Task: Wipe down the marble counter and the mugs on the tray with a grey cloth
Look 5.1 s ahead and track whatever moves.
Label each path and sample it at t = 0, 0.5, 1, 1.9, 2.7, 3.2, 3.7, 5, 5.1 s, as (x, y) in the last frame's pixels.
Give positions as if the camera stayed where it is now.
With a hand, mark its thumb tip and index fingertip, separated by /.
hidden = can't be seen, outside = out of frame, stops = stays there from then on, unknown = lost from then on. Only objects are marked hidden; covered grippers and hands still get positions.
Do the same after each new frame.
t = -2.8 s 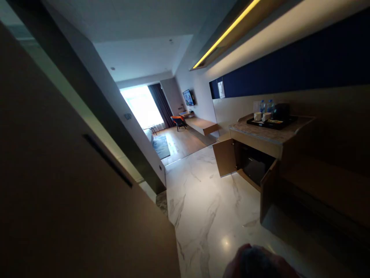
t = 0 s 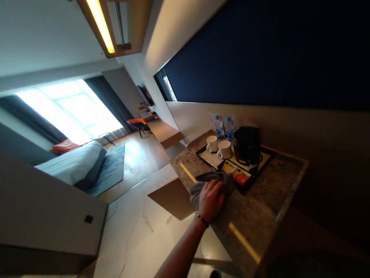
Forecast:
grey cloth: (209, 189) (169, 157) (195, 167) (174, 142) (174, 142) (177, 149) (182, 136) (195, 132) (194, 132)
white mug: (212, 144) (212, 144) (212, 144) (212, 144) (212, 144) (212, 144) (212, 144) (207, 139) (207, 138)
left hand: (222, 195)/(224, 187) (187, 160)/(190, 156) (215, 191)/(218, 187) (204, 158)/(204, 158) (202, 150)/(205, 152) (190, 155)/(192, 151) (201, 153)/(203, 154) (207, 145)/(215, 145) (205, 142)/(212, 141)

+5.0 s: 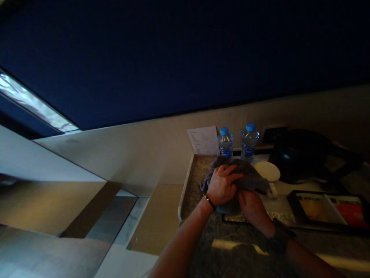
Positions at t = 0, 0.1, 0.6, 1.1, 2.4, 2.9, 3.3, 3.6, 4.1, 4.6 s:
grey cloth: (232, 182) (224, 181) (202, 192) (245, 172) (182, 199) stops
white mug: (267, 175) (267, 175) (267, 175) hidden (324, 185) (265, 175) stops
left hand: (232, 185)/(243, 177) (221, 183)/(229, 172) (199, 183)/(204, 178) (270, 173)/(265, 173) unknown
right hand: (240, 193)/(238, 200) (238, 191)/(236, 198) (268, 182)/(279, 168) (267, 180)/(268, 172) (344, 164)/(303, 163) (257, 177)/(266, 166) (258, 179)/(267, 168) (256, 179)/(268, 164) (289, 152)/(295, 139) (346, 151)/(329, 166)

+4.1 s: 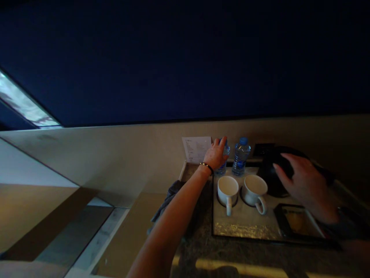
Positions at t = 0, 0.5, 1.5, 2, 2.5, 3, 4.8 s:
grey cloth: (172, 202) (172, 202) (294, 160) (270, 156) (292, 172) (187, 269) outside
black electric kettle: (281, 170) (282, 171) (293, 171) (289, 164) (293, 159) (292, 166) (292, 166)
left hand: (226, 156)/(225, 137) (203, 176)/(200, 161) (299, 150)/(297, 151) (253, 150)/(254, 150) (285, 172)/(277, 168) (201, 273)/(191, 268) outside/(200, 275)
right hand: (277, 167)/(282, 155) (323, 169)/(310, 181) (321, 165)/(304, 183) (316, 165)/(302, 182) (318, 154)/(309, 172) (336, 167)/(310, 171) (321, 222)/(306, 193)

